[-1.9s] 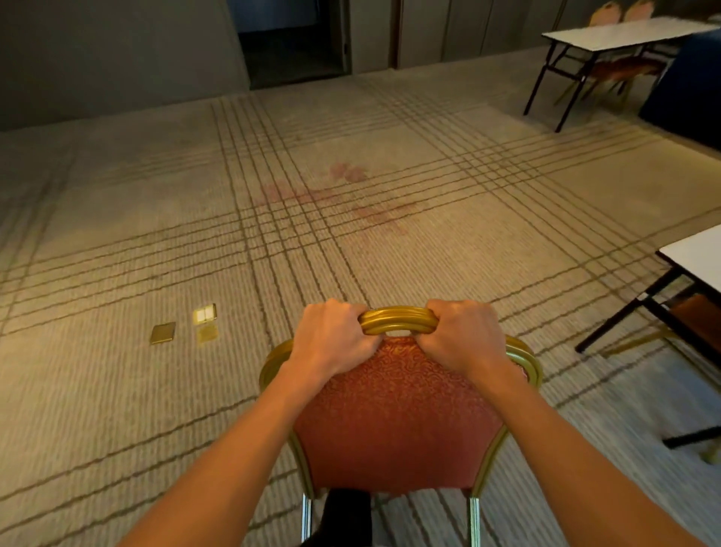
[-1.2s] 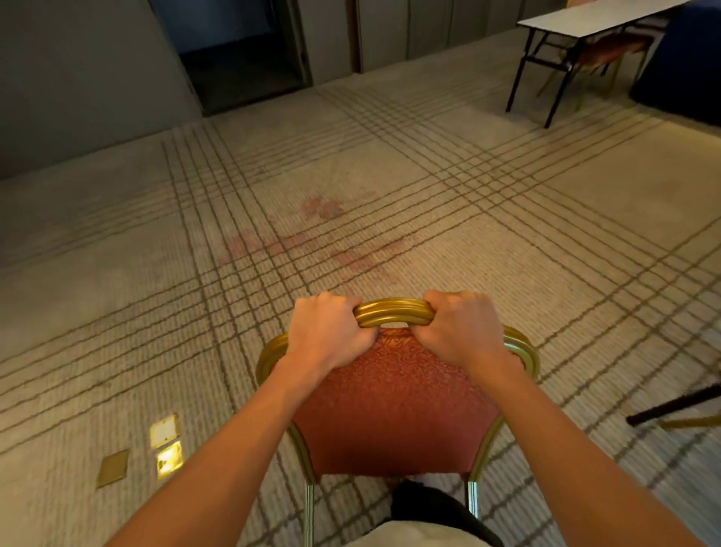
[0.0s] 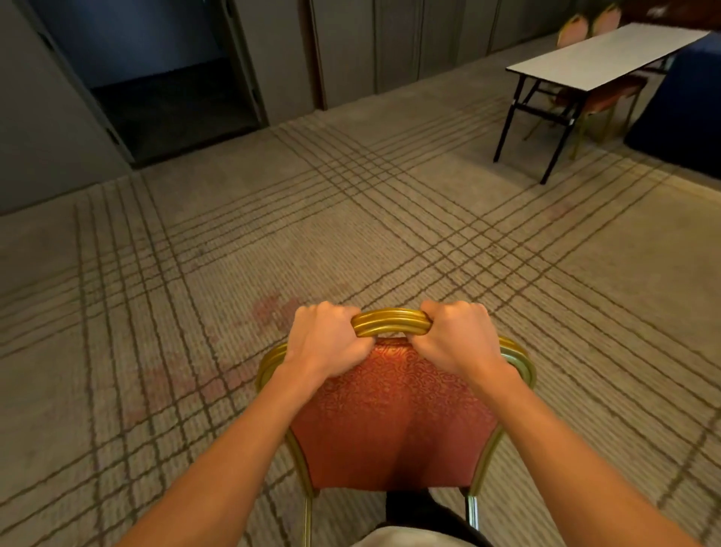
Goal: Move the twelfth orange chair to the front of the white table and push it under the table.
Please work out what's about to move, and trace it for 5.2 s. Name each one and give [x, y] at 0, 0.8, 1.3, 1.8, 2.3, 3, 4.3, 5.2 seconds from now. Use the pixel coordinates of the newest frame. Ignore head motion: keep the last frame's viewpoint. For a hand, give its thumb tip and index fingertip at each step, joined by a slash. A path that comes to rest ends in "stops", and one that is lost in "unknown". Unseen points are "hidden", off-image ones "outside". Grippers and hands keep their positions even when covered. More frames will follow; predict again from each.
orange chair with gold frame: [394, 415] [375, 179] [376, 116] [383, 78] [382, 50] [403, 29] [451, 3] [489, 1]
left hand: [370, 328]/[351, 326] [364, 145]/[356, 152] [371, 93]/[363, 98] [377, 59]/[370, 64] [382, 34]/[376, 39] [403, 16]/[398, 19] outside outside
right hand: [411, 325]/[428, 328] [382, 143]/[393, 146] [386, 92]/[395, 94] [390, 63]/[396, 63] [391, 32]/[397, 36] [412, 15]/[417, 19] outside outside

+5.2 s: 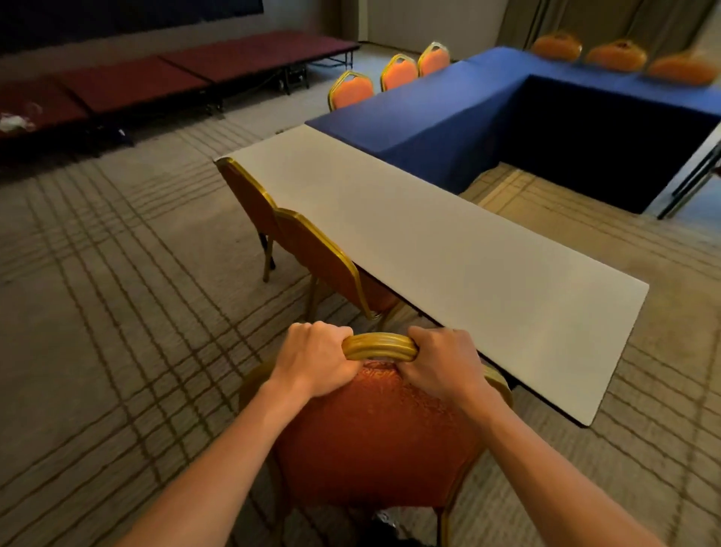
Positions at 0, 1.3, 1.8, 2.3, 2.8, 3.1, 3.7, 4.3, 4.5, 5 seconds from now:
orange chair with gold frame: [375, 433] [412, 293] [435, 272] [430, 274] [399, 300] [373, 324] [334, 374] [304, 401] [299, 400] [319, 398]
left hand: [369, 350]/[339, 357] [437, 250]/[427, 251] [446, 245]/[439, 240] [441, 245]/[432, 239] [413, 276]/[413, 276] [382, 311]/[387, 307] [306, 399]/[319, 387] [269, 415]/[283, 403] [248, 390]/[256, 391] [286, 377]/[290, 396]
right hand: [393, 351]/[414, 356] [459, 263]/[469, 277] [473, 250]/[484, 261] [462, 254]/[472, 261] [423, 283]/[438, 291] [387, 313]/[400, 317] [310, 399]/[325, 400] [278, 439]/[297, 425] [294, 444]/[295, 438] [330, 434]/[324, 438]

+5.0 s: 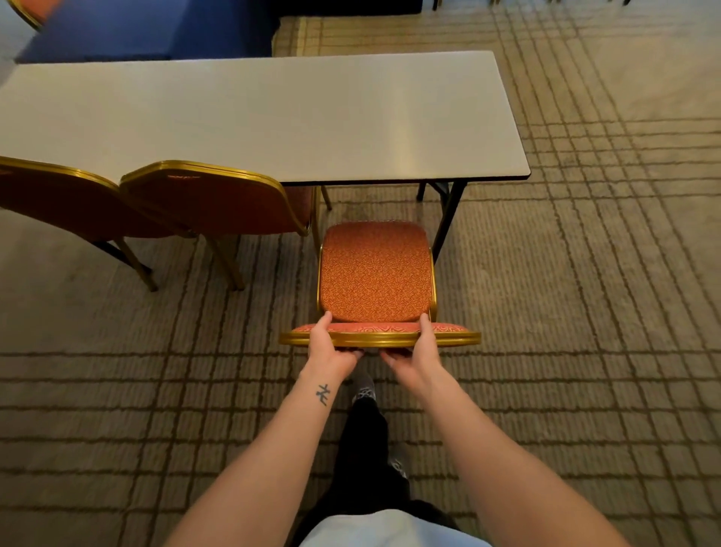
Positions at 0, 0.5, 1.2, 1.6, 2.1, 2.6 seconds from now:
orange chair with gold frame: [379, 299] [377, 282] [376, 237] [375, 208] [371, 180] [376, 171]
left hand: [339, 309]/[348, 322] [351, 313]/[348, 314] [355, 259]/[352, 263] [355, 217]/[355, 223] [351, 174]/[353, 179] [357, 161]/[354, 166]
right hand: [418, 311]/[405, 323] [408, 305]/[402, 312] [404, 252]/[402, 259] [402, 213]/[401, 224] [394, 172]/[392, 182] [400, 156]/[398, 166]

